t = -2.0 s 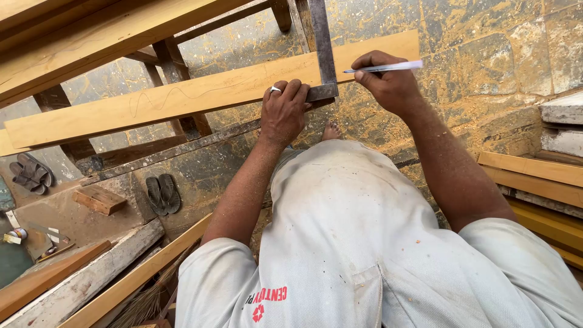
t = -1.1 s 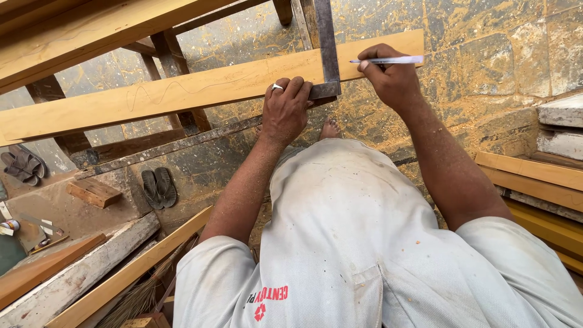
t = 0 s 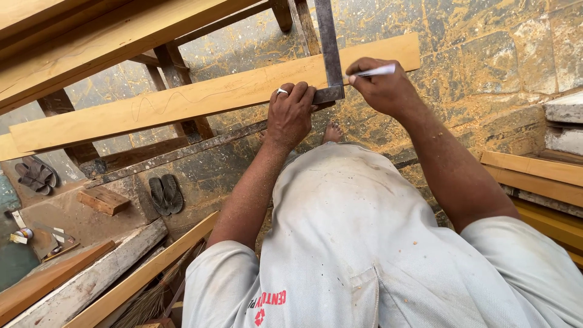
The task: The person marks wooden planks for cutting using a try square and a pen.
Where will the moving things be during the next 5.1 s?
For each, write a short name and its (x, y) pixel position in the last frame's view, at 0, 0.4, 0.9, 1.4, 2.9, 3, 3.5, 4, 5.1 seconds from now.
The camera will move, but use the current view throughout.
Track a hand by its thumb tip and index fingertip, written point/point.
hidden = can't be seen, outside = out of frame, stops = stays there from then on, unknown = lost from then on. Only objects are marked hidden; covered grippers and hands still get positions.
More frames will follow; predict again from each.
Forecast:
metal try square: (332, 62) (332, 58) (376, 56) (385, 57) (394, 56) (395, 57) (400, 58) (402, 57) (241, 112)
white ballpoint pen: (372, 72) (376, 85) (438, 38) (428, 40) (449, 57) (448, 56) (444, 58) (485, 73) (309, 76)
left hand: (314, 106)/(310, 87) (314, 104)/(311, 87) (354, 102)/(354, 82) (363, 102)/(360, 83) (369, 104)/(373, 82) (372, 103)/(375, 81) (373, 104)/(377, 82) (380, 102)/(377, 83) (275, 151)/(262, 133)
right hand: (352, 73)/(351, 70) (355, 88)/(352, 86) (419, 33)/(414, 28) (412, 35)/(406, 30) (423, 58)/(423, 62) (421, 59)/(422, 64) (419, 67)/(420, 70) (463, 61)/(457, 56) (318, 106)/(291, 67)

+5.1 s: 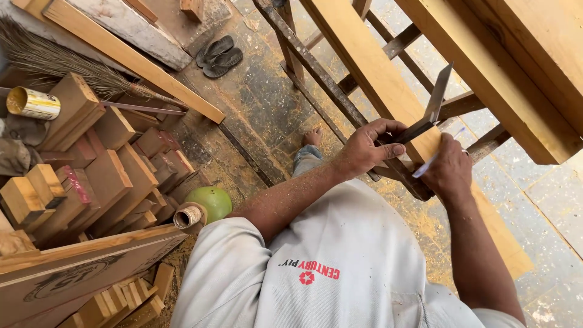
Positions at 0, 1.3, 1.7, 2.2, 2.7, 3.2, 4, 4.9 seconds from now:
metal try square: (432, 111) (332, 42) (331, 42) (334, 47) (345, 40) (346, 37) (331, 41) (329, 39)
white ballpoint pen: (437, 155) (356, 98) (385, 62) (342, 21) (317, 42) (320, 42) (345, 16) (338, 8)
left hand: (404, 150)/(405, 132) (333, 80)/(333, 77) (333, 80)/(333, 79) (336, 83)/(335, 82) (339, 86)/(343, 86) (338, 82)/(343, 84) (334, 77)/(336, 76) (333, 82)/(332, 75)
right hand: (411, 170)/(440, 138) (343, 103)/(352, 88) (369, 54)/(368, 52) (323, 32)/(328, 34) (309, 40)/(316, 39) (312, 39)/(317, 38) (324, 23)/(332, 27) (319, 17)/(327, 17)

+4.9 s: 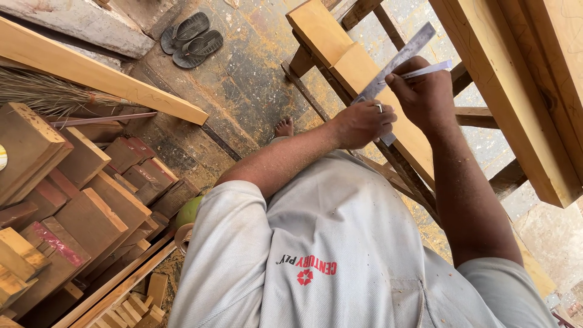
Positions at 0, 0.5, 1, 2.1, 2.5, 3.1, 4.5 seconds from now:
metal try square: (379, 82) (371, 72) (363, 73) (357, 68) (353, 70) (373, 46) (393, 79)
white ballpoint pen: (417, 73) (411, 70) (385, 50) (381, 49) (375, 48) (350, 76) (472, 182)
long pale wooden plank: (421, 153) (421, 153) (421, 153) (421, 153) (421, 153) (421, 153) (441, 171)
left hand: (380, 137)/(380, 130) (372, 126)/(375, 117) (368, 123)/(371, 116) (361, 121)/(365, 114) (359, 118)/(363, 113) (355, 114)/(367, 109) (396, 130)/(394, 127)
right hand: (388, 77)/(397, 78) (384, 72)/(391, 75) (361, 57)/(367, 60) (355, 59)/(364, 59) (351, 59)/(358, 59) (341, 71)/(344, 69) (443, 193)/(459, 178)

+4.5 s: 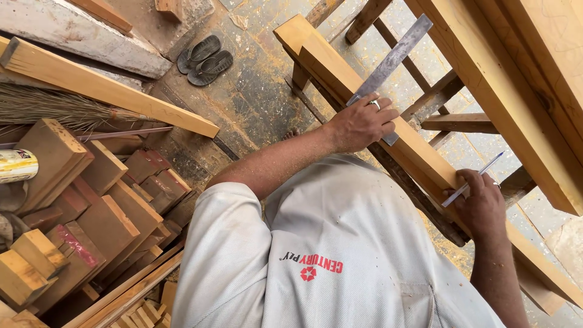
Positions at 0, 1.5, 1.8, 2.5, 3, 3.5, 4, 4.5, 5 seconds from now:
metal try square: (377, 78) (368, 80) (372, 69) (363, 57) (356, 66) (368, 61) (494, 179) (488, 206) (487, 208)
white ballpoint pen: (473, 179) (385, 64) (395, 65) (390, 50) (375, 37) (428, 61) (489, 197) (558, 307) (514, 265)
long pale wooden plank: (430, 164) (409, 144) (409, 144) (409, 144) (409, 144) (409, 144) (409, 144) (444, 178) (409, 150)
left hand: (385, 128)/(382, 125) (378, 123)/(389, 118) (379, 116)/(384, 112) (374, 108)/(372, 103) (373, 106)/(376, 98) (378, 120)/(391, 101) (445, 194)/(460, 177) (447, 215)/(461, 202) (445, 215)/(461, 205)
right hand: (444, 193)/(459, 176) (365, 67)/(372, 66) (371, 68)/(383, 66) (367, 54)/(377, 54) (354, 45)/(360, 47) (410, 52)/(409, 48) (481, 178)/(491, 180) (545, 287)/(562, 302) (497, 245)/(512, 256)

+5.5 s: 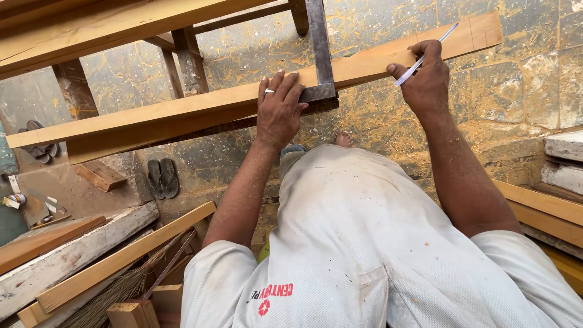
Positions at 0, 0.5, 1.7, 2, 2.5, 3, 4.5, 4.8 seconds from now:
metal try square: (323, 64) (325, 61) (369, 50) (370, 52) (371, 51) (360, 55) (439, 106) (497, 166)
white ballpoint pen: (425, 55) (377, 68) (423, 51) (418, 63) (420, 73) (440, 66) (506, 265) outside
long pale wooden plank: (255, 95) (259, 89) (259, 89) (259, 89) (259, 89) (259, 89) (304, 50) (406, 74)
left hand: (305, 105)/(300, 86) (307, 103)/(302, 85) (346, 96)/(346, 72) (345, 96)/(344, 72) (345, 97)/(345, 73) (342, 99)/(337, 80) (383, 119)/(390, 112) (447, 144)/(458, 141)
right hand: (387, 65)/(417, 49) (357, 64)/(357, 59) (410, 44)/(404, 40) (400, 58)/(399, 53) (398, 74)/(396, 70) (426, 58)/(427, 50) (504, 245)/(496, 236) (452, 312)/(449, 304)

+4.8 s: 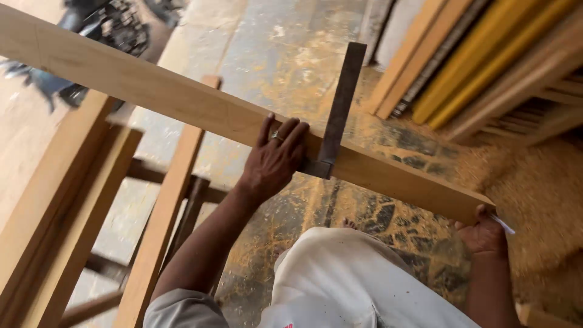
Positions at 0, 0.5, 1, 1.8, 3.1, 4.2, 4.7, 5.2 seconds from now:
metal try square: (335, 128) (371, 119) (307, 128) (250, 214) (295, 191) (276, 225) (209, 159) (184, 171)
white ballpoint pen: (501, 223) (533, 187) outside outside (272, 4) (245, 46) (222, 124) (211, 158)
long pale wooden plank: (251, 124) (426, 179) (482, 119) outside hidden hidden hidden hidden
long pale wooden plank: (169, 205) (169, 205) (169, 205) (169, 205) (217, 166) (176, 216) (164, 229) (164, 229)
left hand: (295, 155)/(298, 145) (349, 145)/(346, 142) (320, 159)/(305, 150) (263, 208)/(259, 219) (319, 196)/(310, 200) (276, 225)/(273, 216) (202, 193)/(221, 175) (131, 244)/(125, 245)

